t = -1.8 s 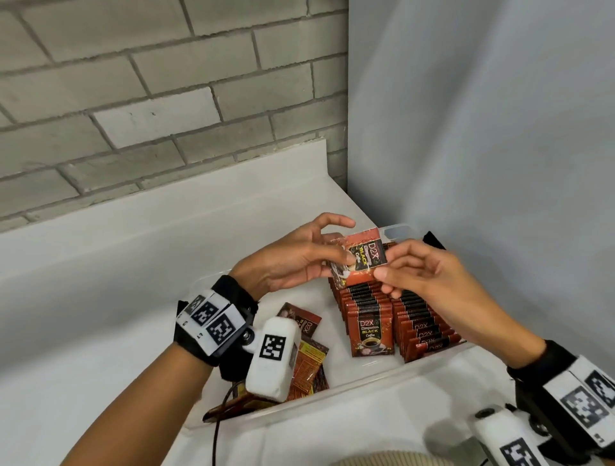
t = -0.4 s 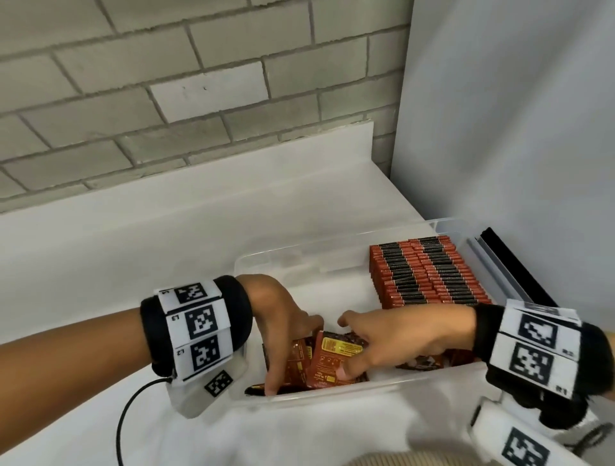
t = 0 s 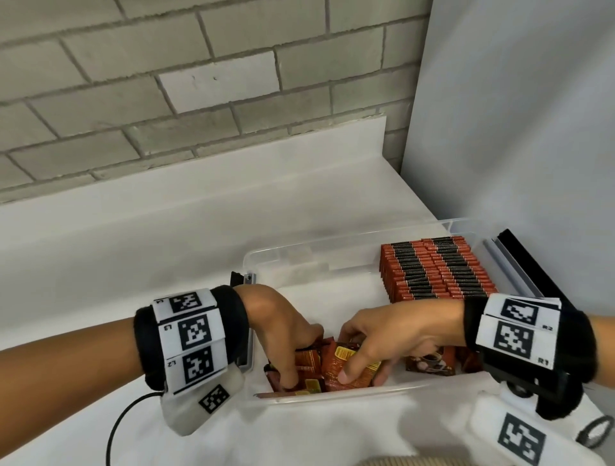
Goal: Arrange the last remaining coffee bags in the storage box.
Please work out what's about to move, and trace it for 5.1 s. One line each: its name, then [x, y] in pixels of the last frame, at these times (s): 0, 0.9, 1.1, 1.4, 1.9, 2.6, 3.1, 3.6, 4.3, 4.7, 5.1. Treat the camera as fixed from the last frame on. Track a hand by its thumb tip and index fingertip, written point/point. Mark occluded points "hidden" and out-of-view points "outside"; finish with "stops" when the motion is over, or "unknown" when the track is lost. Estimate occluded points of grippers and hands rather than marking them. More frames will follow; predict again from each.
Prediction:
bunch of red coffee sachets: [325, 367] [326, 375] [324, 375] [325, 356] [362, 202] [375, 178] [360, 173] [353, 165] stops
right hand: [338, 380]/[334, 359] [336, 400]/[323, 360] [333, 400]/[317, 360] [333, 369]/[320, 343] [351, 189]/[341, 191] [359, 179]/[370, 155] [367, 184]/[368, 140] [383, 171]/[391, 143] [370, 178]/[378, 164] [368, 180]/[369, 168] [370, 183]/[372, 174]

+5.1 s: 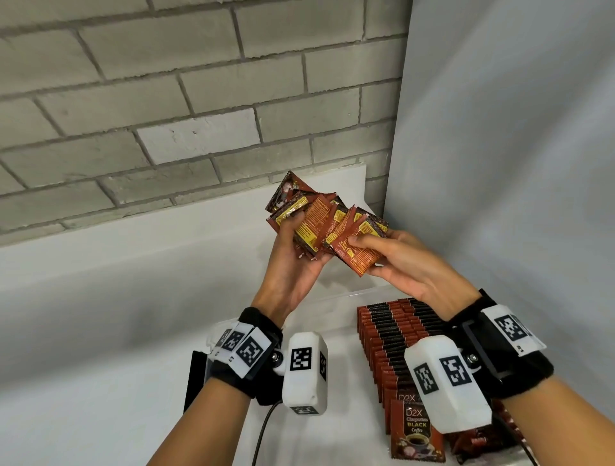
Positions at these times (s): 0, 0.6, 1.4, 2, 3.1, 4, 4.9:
bunch of red coffee sachets: [325, 225] [330, 222] [331, 223] [346, 223] [348, 224] [340, 226] [359, 226]
left hand: [303, 215]/[322, 204] [312, 220]/[319, 206] [314, 218]/[322, 207] [315, 220]/[332, 213] [321, 222]/[326, 211] [328, 227]/[320, 210] [321, 232]/[336, 223]
right hand: [347, 242]/[349, 232] [355, 233]/[359, 216] [351, 232]/[351, 220] [362, 229]/[367, 210] [360, 231]/[363, 213] [352, 236]/[355, 218] [373, 226]/[374, 204]

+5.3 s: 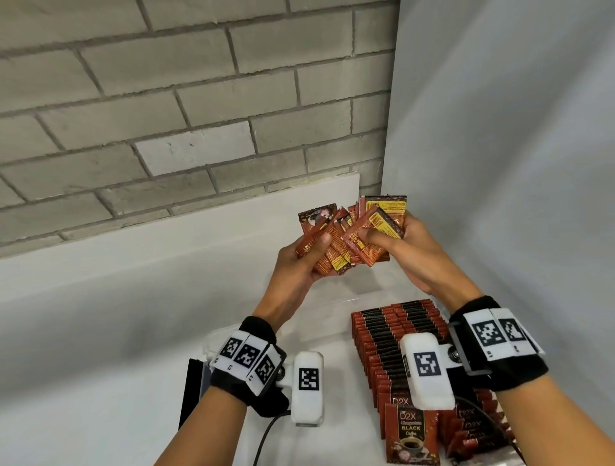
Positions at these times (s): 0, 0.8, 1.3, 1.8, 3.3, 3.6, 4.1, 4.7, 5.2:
bunch of red coffee sachets: [352, 234] [348, 234] [350, 239] [341, 251] [338, 261] [343, 259] [348, 254] [342, 263] [341, 261]
left hand: [328, 235]/[333, 227] [319, 231]/[336, 225] [330, 234]/[345, 230] [353, 257]/[366, 240] [352, 252]/[366, 252] [365, 253]/[372, 251] [338, 213]/[363, 231] [344, 225]/[366, 239] [346, 227]/[365, 240]
right hand: [359, 231]/[363, 212] [355, 234]/[354, 223] [353, 236]/[346, 222] [342, 251]/[339, 234] [323, 317]/[328, 211] [323, 305]/[329, 230] [321, 291]/[328, 222] [324, 300]/[322, 229] [324, 296]/[325, 225]

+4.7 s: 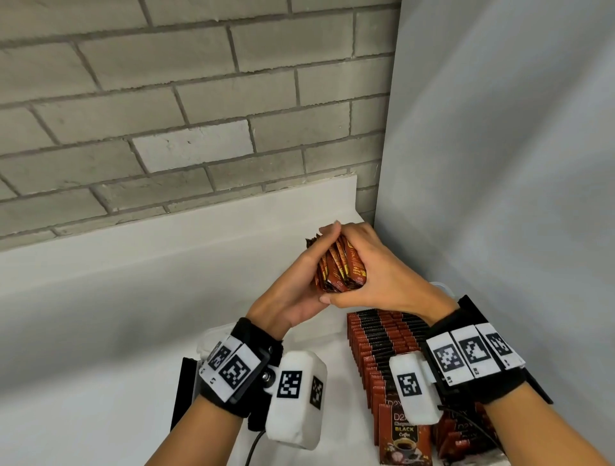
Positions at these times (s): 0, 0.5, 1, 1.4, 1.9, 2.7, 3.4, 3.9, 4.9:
bunch of red coffee sachets: [339, 263] [338, 261] [341, 259] [336, 257] [315, 254] [302, 254] [311, 252] [323, 254] [359, 294]
red D2X coffee sachet: hidden hidden hidden hidden [346, 247] [334, 236] [366, 278] [407, 426] [409, 445]
left hand: [341, 225]/[364, 240] [343, 227]/[362, 241] [362, 267]/[334, 211] [351, 258]/[357, 247] [331, 242]/[330, 215] [327, 236]/[318, 215] [329, 248]/[325, 219] [334, 249]/[333, 222] [396, 293]/[398, 262]
right hand: [321, 300]/[319, 229] [320, 296]/[323, 225] [324, 298]/[325, 232] [320, 303]/[328, 214] [344, 239]/[351, 235] [350, 246]/[332, 238] [381, 263]/[378, 257] [408, 401]/[409, 402] [408, 314]/[406, 312]

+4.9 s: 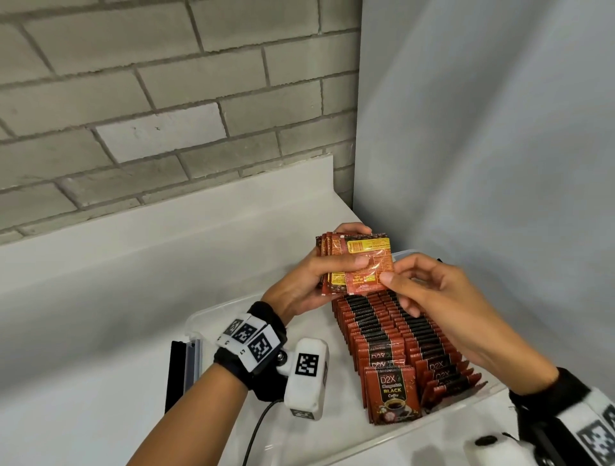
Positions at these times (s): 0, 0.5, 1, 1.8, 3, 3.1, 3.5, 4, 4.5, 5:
bunch of red coffee sachets: [338, 263] [344, 257] [333, 253] [331, 245] [352, 273] [351, 274] [357, 281] [340, 249] [346, 247] [350, 249]
red D2X coffee sachet: [369, 263] [387, 253] [371, 260] [392, 394] [396, 402] [396, 402] [396, 402] [396, 402] [396, 402] hidden
red D2X coffee sachet: hidden hidden hidden hidden [384, 285] [390, 279] [396, 312] [383, 268] [384, 307] [393, 402]
left hand: [372, 258]/[374, 231] [361, 240]/[372, 223] [364, 260]/[368, 219] [347, 238]/[351, 233] [383, 267]/[391, 243] [372, 249]/[391, 245] [387, 292]/[402, 260] [369, 256]/[366, 216] [369, 238]/[364, 218] [361, 244]/[367, 219]
right hand: [385, 277]/[383, 276] [401, 269]/[408, 260] [400, 273]/[403, 252] [399, 379]/[398, 375] [394, 305]/[395, 289] [400, 297]/[403, 290] [412, 299]/[403, 286] [405, 298]/[383, 302] [412, 310]/[404, 302] [395, 383]/[386, 373]

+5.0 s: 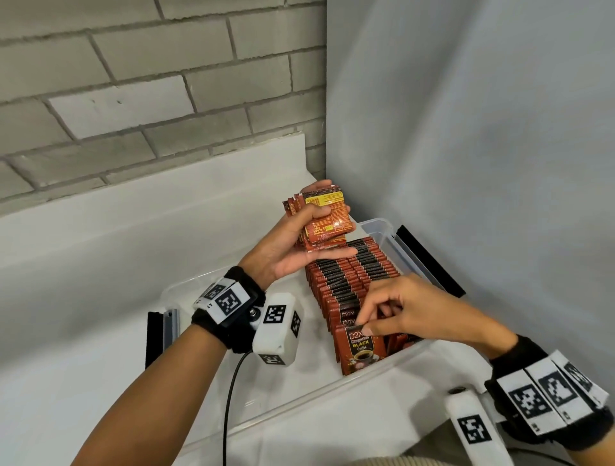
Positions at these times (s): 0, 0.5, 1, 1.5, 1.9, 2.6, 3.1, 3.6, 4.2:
bunch of red coffee sachets: [320, 217] [320, 218] [323, 233] [329, 236] [319, 229] [326, 225] [327, 225] [319, 222] [331, 240]
red D2X coffee sachet: hidden hidden [346, 236] [366, 225] [350, 240] [367, 355] [366, 357] [365, 352] [365, 352]
red D2X coffee sachet: hidden hidden hidden hidden hidden hidden hidden [343, 238] [351, 224]
left hand: [330, 211]/[336, 189] [332, 218]/[339, 194] [356, 235]/[357, 201] [337, 201]/[360, 205] [349, 232]/[355, 198] [343, 221]/[349, 191] [339, 219]/[345, 192] [351, 232]/[353, 193] [342, 206]/[362, 207]
right hand: [363, 334]/[355, 326] [364, 346]/[360, 337] [358, 256]/[361, 248] [390, 232]/[391, 222] [381, 240]/[379, 227] [378, 340]/[371, 338] [375, 348]/[368, 344] [356, 269]/[355, 261] [372, 236]/[374, 230]

